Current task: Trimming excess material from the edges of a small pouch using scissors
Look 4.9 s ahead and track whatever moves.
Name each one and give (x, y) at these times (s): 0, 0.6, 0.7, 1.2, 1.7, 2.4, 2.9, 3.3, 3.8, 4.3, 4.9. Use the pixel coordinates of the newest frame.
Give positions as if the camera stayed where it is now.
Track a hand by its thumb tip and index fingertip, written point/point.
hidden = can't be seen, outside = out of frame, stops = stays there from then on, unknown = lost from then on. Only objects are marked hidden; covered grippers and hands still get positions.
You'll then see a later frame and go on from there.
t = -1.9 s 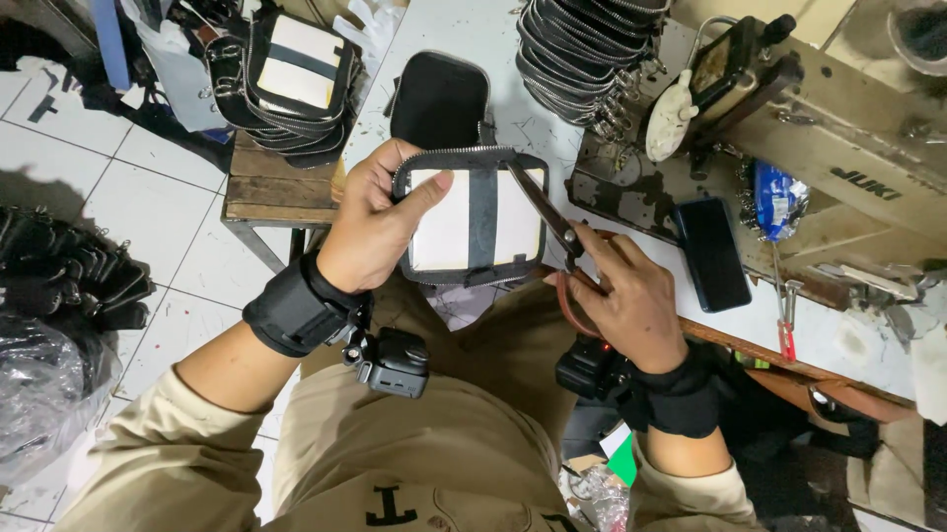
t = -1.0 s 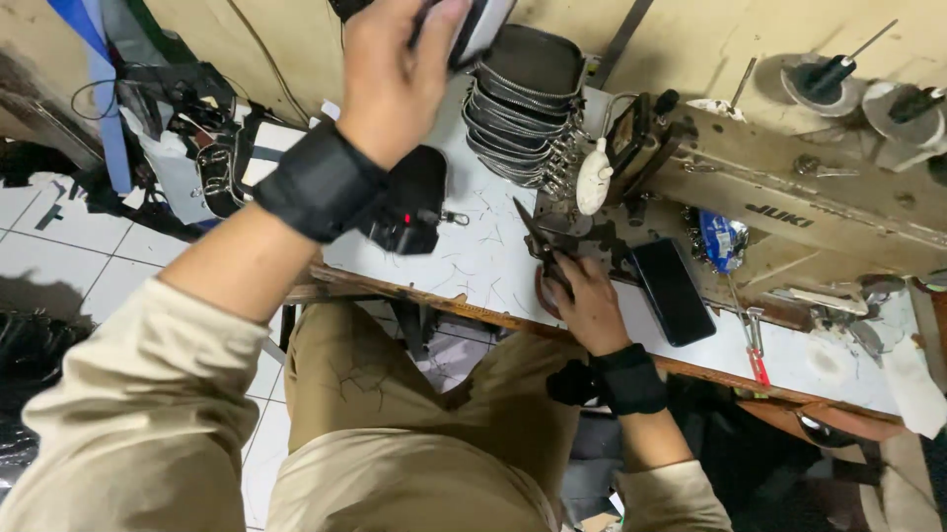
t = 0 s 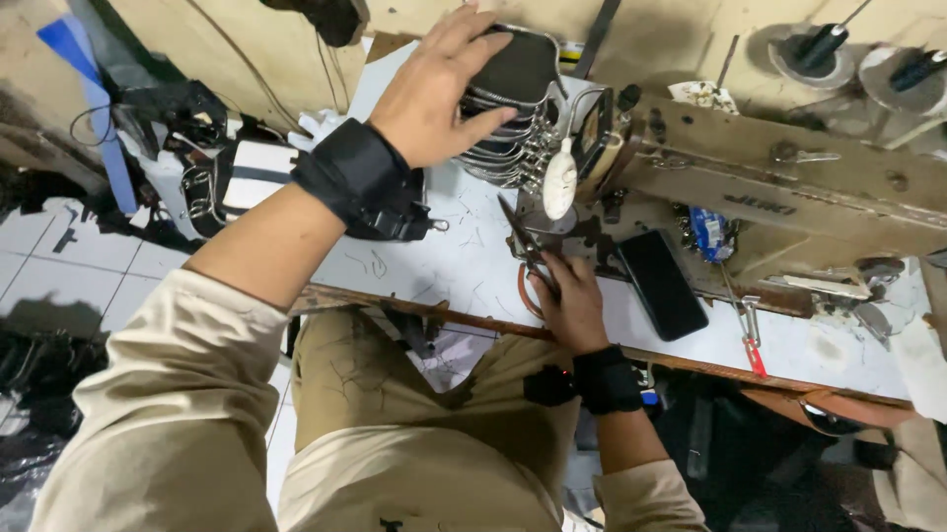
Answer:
black zippered pouch with white striped panel: (390, 185) (392, 182) (392, 181) (411, 248) (447, 287) (436, 288) (429, 295) (425, 298) (414, 309) (407, 312) (404, 325)
scissors with reddish-brown handles: (527, 248) (535, 246) (539, 246) (505, 223) stops
left hand: (506, 111)/(507, 40) (417, 229)/(408, 206) (416, 230)/(411, 221) (365, 208)/(364, 208) (417, 245)/(430, 232) (425, 261)/(434, 260) (444, 275)/(436, 255) (443, 274)/(437, 257) (423, 256)/(438, 273) (434, 284)/(453, 271) (427, 266)/(444, 254)
right hand: (535, 279)/(544, 253) (534, 276)/(549, 251) (539, 274)/(552, 250) (509, 268)/(532, 218) (510, 270)/(524, 223) (481, 264)/(480, 265) (475, 262)/(473, 263) (467, 268)/(472, 261) (463, 264)/(470, 253) (448, 268)/(439, 260) (449, 274)/(453, 248)

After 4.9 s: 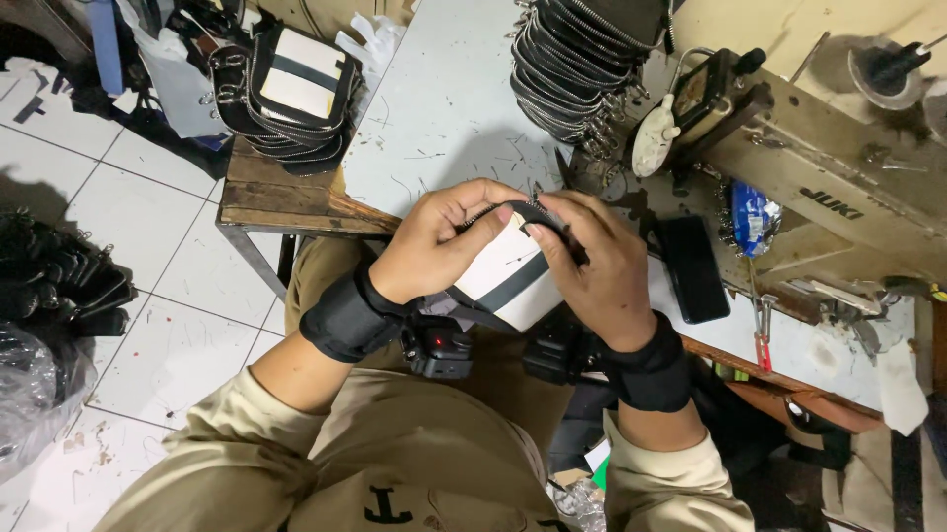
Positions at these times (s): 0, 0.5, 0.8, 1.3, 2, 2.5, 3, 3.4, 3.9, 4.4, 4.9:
black zippered pouch with white striped panel: (511, 267) (511, 271) (513, 264) (516, 246) (523, 236) (522, 234) (515, 245) (513, 248) (507, 248) stops
left hand: (512, 210)/(531, 200) (508, 225)/(537, 198) (522, 238)/(536, 197) (519, 224)/(522, 195) (523, 230)/(528, 200) (515, 226)/(522, 195) (510, 218)/(510, 191) (516, 223)/(516, 195) (508, 218)/(506, 193) (505, 218)/(504, 193) (496, 214)/(494, 192)
right hand: (533, 223)/(542, 195) (537, 226)/(541, 202) (551, 217)/(553, 195) (544, 224)/(560, 207) (563, 217)/(564, 220) (573, 221)/(565, 217) (566, 213)/(566, 196) (548, 216)/(552, 212) (552, 219)/(552, 206) (548, 216)/(548, 206) (541, 213)/(543, 203)

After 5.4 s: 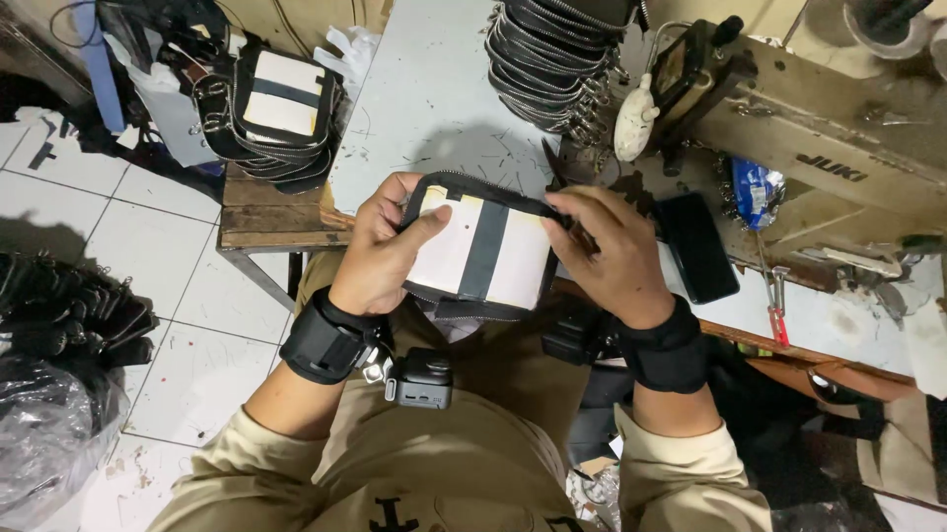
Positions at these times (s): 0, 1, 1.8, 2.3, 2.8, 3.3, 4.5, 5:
black zippered pouch with white striped panel: (479, 247) (495, 258) (484, 261) (486, 259) (485, 258) stops
left hand: (444, 208)/(438, 187) (472, 222)/(468, 198) (462, 225)/(458, 198) stops
right hand: (547, 217)/(547, 192) (546, 221)/(536, 218) (531, 242)/(535, 228) (535, 227)/(536, 216) (535, 223)/(534, 215) (537, 227)/(540, 216) (534, 212)/(533, 207) (526, 215)/(527, 208)

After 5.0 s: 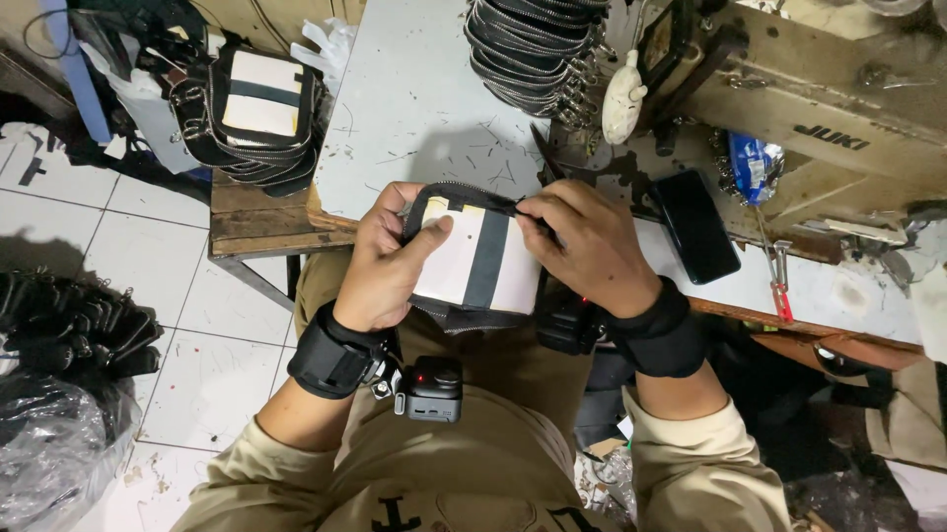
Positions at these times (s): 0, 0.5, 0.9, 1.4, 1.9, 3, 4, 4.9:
scissors with reddish-brown handles: (549, 161) (549, 161) (562, 214) (569, 266) (561, 255) (565, 259) (556, 258) (533, 191)
left hand: (454, 228)/(445, 202) (426, 214)/(418, 195) (419, 210)/(410, 192) (422, 210)/(412, 192) (433, 217)/(421, 199) (435, 221)/(424, 197) (437, 221)/(429, 198) (493, 218)/(499, 189)
right hand: (521, 214)/(522, 206) (591, 226)/(591, 201) (580, 242)/(586, 201) (597, 297)/(584, 249) (583, 287)/(569, 241) (587, 295)/(572, 245) (569, 289)/(554, 240) (537, 213)/(543, 169)

